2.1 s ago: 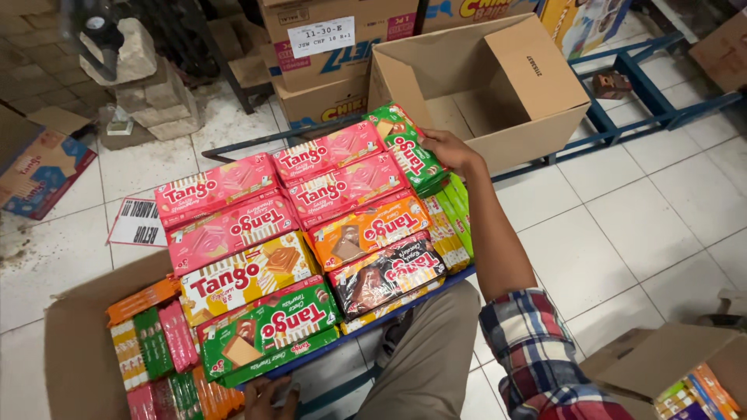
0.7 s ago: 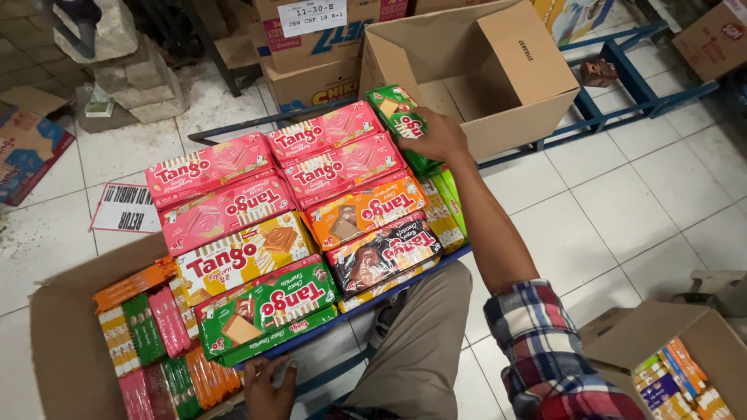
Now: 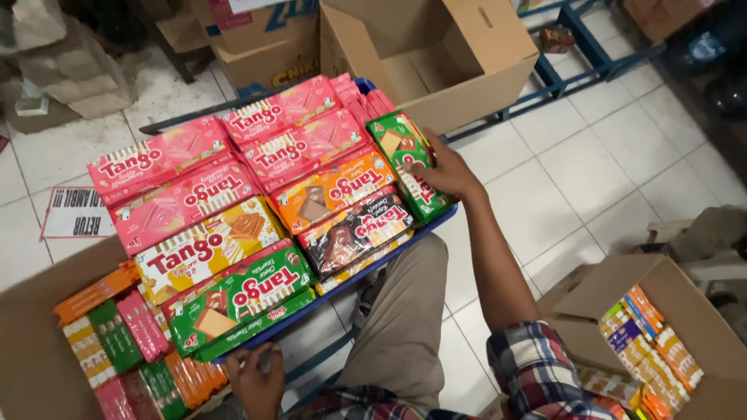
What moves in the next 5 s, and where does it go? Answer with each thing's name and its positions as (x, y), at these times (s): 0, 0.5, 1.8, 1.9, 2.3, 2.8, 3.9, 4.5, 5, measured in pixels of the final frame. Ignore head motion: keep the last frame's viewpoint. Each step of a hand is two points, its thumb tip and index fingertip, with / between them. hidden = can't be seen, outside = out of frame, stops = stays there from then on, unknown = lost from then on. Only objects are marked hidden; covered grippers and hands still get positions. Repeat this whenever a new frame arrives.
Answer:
pink Tango wafer bundle: (116, 400) (116, 400) (116, 400) (116, 400) (132, 401) (123, 402) (412, 203) (431, 138) (428, 140)
left hand: (274, 347)/(266, 343) (276, 353)/(272, 346) (145, 419)/outside outside (158, 402)/(124, 412) (133, 388)/(121, 405) (299, 347)/(290, 322) (288, 353)/(268, 330) (287, 349)/(270, 329)
right hand: (406, 166)/(422, 129) (393, 167)/(412, 125) outside/(235, 410) outside/(233, 404) (261, 408)/(240, 389) outside/(238, 395) (419, 228)/(439, 160) (429, 134)/(428, 117) (418, 147)/(422, 122)

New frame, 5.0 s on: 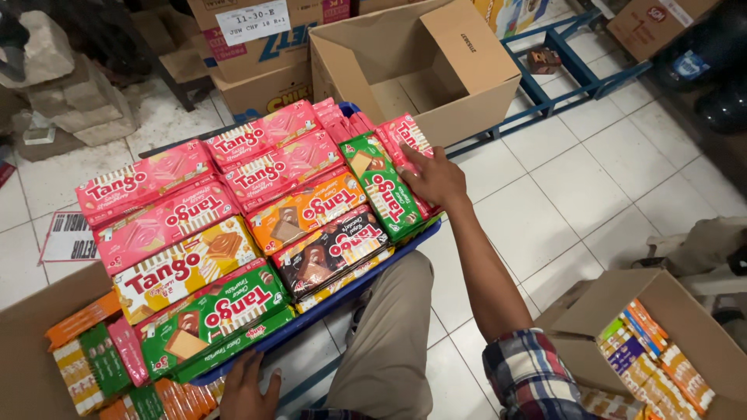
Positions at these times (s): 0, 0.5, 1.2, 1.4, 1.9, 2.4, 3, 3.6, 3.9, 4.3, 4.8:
pink Tango wafer bundle: (411, 161) (410, 163) (416, 163) (417, 164) (416, 156) (418, 162) (429, 166) stops
pink Tango wafer bundle: (169, 321) (169, 321) (169, 321) (169, 321) (169, 321) (169, 321) (169, 321) (169, 321) (169, 321) (169, 321) (187, 329)
left hand: (277, 371)/(260, 351) (274, 374)/(261, 356) (284, 372)/(275, 356) (283, 380)/(275, 362) (278, 386)/(271, 369) (273, 386)/(269, 369) (272, 388)/(269, 368) (201, 371)/(198, 370) (203, 358)/(202, 356) (203, 343)/(213, 349) (185, 353)/(179, 356)
right hand: (400, 168)/(405, 144) (390, 176)/(400, 146) (398, 182)/(409, 151) (398, 176)/(408, 149) (397, 178)/(405, 149) (390, 185)/(395, 157) (341, 228)/(338, 197) (239, 406)/(223, 408) outside outside/(252, 411) outside/(229, 410)

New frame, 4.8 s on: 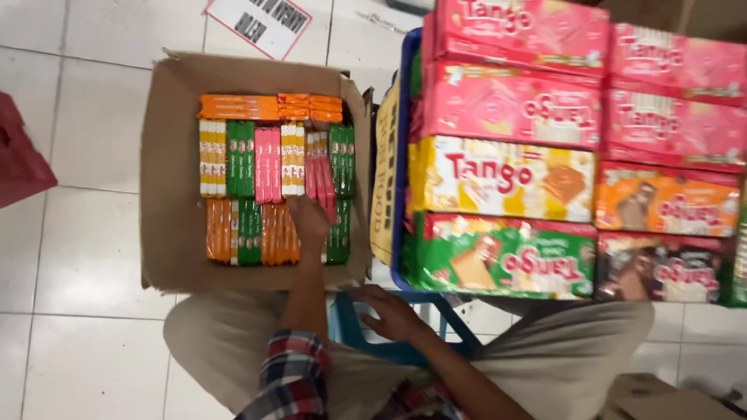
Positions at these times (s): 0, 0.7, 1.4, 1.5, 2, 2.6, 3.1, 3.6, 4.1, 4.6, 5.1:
pink Tango wafer bundle: (320, 181) outside (624, 192) (601, 172) (622, 175) stops
yellow Tango wafer bundle: (293, 160) (293, 160) (293, 160) (293, 160) (293, 160) (293, 160) (297, 155) (286, 214) (362, 314) (544, 190) (563, 195)
left hand: (311, 202)/(304, 202) outside (323, 276)/(320, 269) (315, 274)/(311, 269) (321, 231)/(320, 229) (319, 194)/(301, 169) (317, 188)/(288, 162) (284, 228)/(270, 213) (371, 371)/(322, 305) (349, 313)/(342, 290) (355, 286)/(345, 266)
right hand: (362, 315)/(349, 293) outside/(389, 364) (589, 244)/(670, 129) (589, 224)/(642, 119) (392, 354)/(386, 320) (357, 322)/(357, 304) (359, 315)/(356, 296) (327, 308)/(341, 258) (404, 395)/(402, 265) (564, 258)/(571, 182) (429, 334)/(427, 319)

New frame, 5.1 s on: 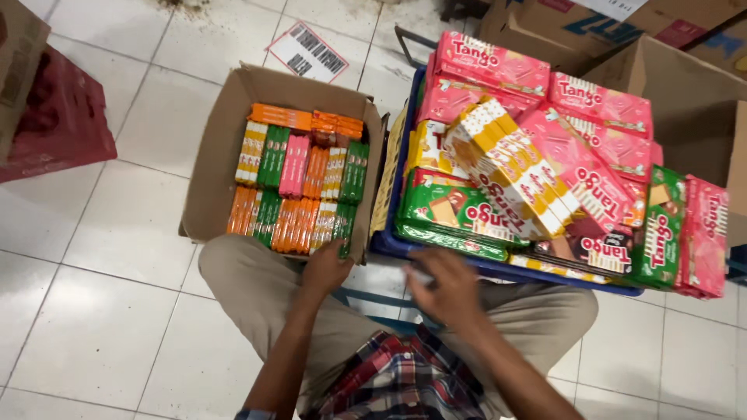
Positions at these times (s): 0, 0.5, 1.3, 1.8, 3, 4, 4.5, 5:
green Tango wafer bundle: (354, 171) (354, 171) (350, 165) (330, 195) (717, 198) (676, 182) stops
left hand: (351, 256)/(345, 242) (350, 212)/(334, 198) (358, 200)/(339, 167) (342, 188)/(317, 176) (436, 293)/(444, 277) (356, 247)/(355, 237) (302, 208)/(291, 198) (316, 185)/(303, 166)
right hand: (406, 272)/(406, 258) (344, 273)/(344, 256) (339, 288)/(341, 266) (345, 274)/(346, 247) (677, 219)/outside (456, 253)/(460, 247) (347, 271)/(337, 255) (341, 279)/(339, 265)

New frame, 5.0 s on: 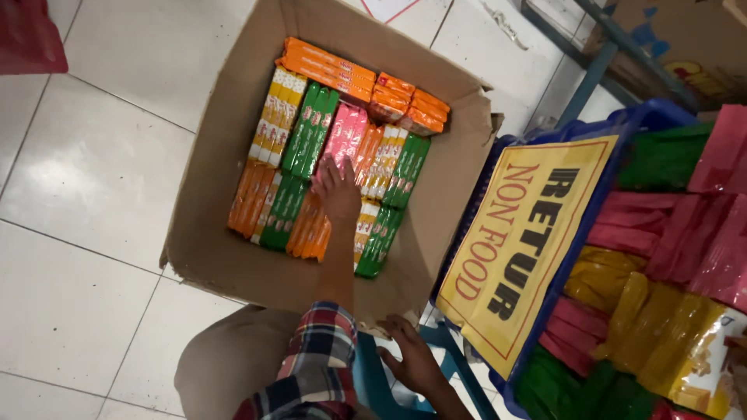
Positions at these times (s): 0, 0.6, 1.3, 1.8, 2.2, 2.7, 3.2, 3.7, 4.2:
pink Tango wafer bundle: (342, 142) (353, 199) outside outside outside outside outside stops
green Tango wafer bundle: (309, 129) (309, 129) (309, 129) (309, 129) (309, 129) (309, 129) (309, 129) (309, 129) (328, 123)
left hand: (357, 184)/(344, 155) (375, 209)/(331, 181) outside (469, 394)/(471, 363) (410, 318)/(412, 304) (412, 330)/(409, 317) (403, 294)/(397, 275) (333, 196)/(319, 184) (327, 156)/(313, 120)
right hand: (380, 348)/(378, 324) (383, 356)/(391, 317) outside/(538, 394) outside outside outside outside (380, 346)/(375, 319) (392, 340)/(383, 311)

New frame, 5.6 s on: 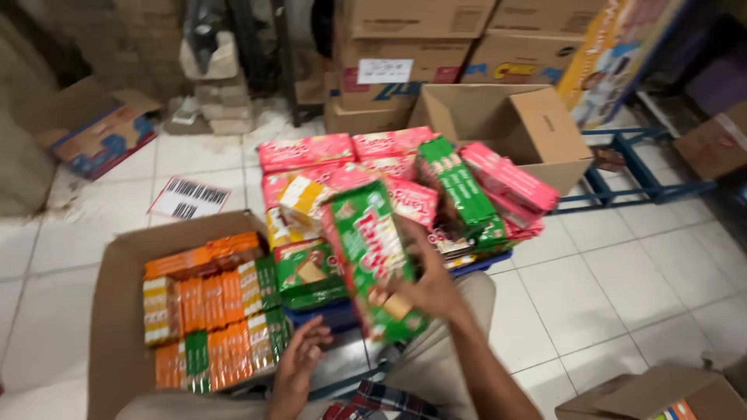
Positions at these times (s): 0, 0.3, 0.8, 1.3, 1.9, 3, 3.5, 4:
green Tango wafer bundle: (373, 259) (462, 155) (448, 170) (461, 163) stops
yellow Tango wafer bundle: (158, 310) (158, 310) (158, 310) (158, 310) (158, 310) (185, 318) (177, 308) (336, 303)
left hand: (317, 347)/(320, 320) (318, 357)/(313, 346) (305, 358)/(303, 351) (305, 358)/(301, 350) (211, 326)/(200, 330) (192, 316)/(177, 326) (184, 327)/(152, 321) (316, 348)/(305, 308)
right hand: (379, 279)/(392, 220) (474, 185)/(463, 122) (475, 179)/(436, 146) (417, 200)/(413, 190) (275, 385)/(267, 366) (312, 385)/(286, 378) (245, 334)/(247, 304) (349, 312)/(351, 252)

